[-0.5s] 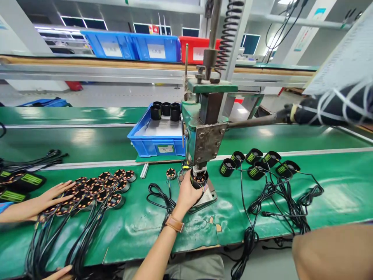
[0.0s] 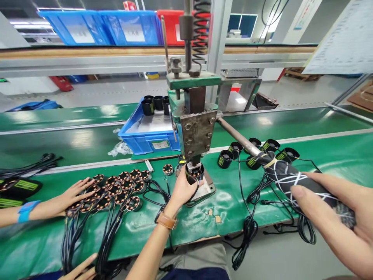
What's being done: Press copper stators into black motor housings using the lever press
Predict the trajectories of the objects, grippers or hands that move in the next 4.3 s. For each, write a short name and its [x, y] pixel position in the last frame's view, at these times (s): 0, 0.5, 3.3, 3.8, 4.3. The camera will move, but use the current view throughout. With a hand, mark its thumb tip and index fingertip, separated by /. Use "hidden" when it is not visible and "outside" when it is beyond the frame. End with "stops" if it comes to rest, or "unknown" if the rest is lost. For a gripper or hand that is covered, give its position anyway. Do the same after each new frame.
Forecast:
press lever with black string-wrapped handle: hidden [274, 197] outside stops
left hand: [203, 182]/[192, 163] [205, 176]/[195, 162] [305, 204]/[297, 201] [122, 236]/[128, 233] outside/[16, 272]

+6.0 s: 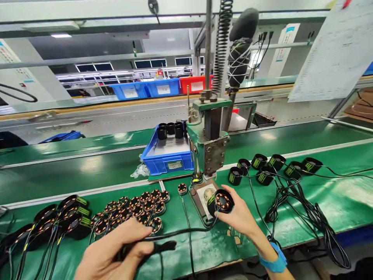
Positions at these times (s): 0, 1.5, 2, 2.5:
press lever with black string-wrapped handle: [240, 53] hidden hidden [280, 204]
black motor housing with stator and cable: [221, 202] [210, 190] [209, 188] [209, 186]

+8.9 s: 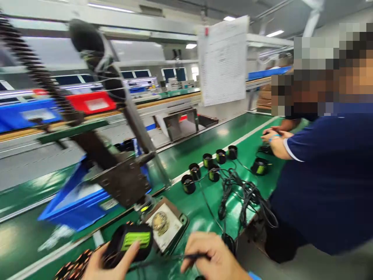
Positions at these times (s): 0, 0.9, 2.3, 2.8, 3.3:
black motor housing with stator and cable: [131, 243] [152, 217] [155, 219] [152, 218] [151, 218]
right hand: [187, 261]/[180, 271] [171, 166]/[166, 154] unknown

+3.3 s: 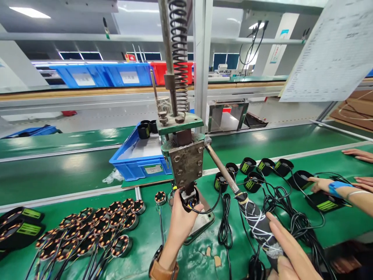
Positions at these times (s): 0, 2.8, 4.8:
black motor housing with stator and cable: [189, 199] [308, 181] hidden
black motor housing with stator and cable: [221, 182] [221, 182] [259, 185]
black motor housing with stator and cable: [231, 171] [231, 171] [250, 173]
left hand: [199, 203]/[187, 188] [313, 192]/[308, 178] [276, 201]/[259, 179]

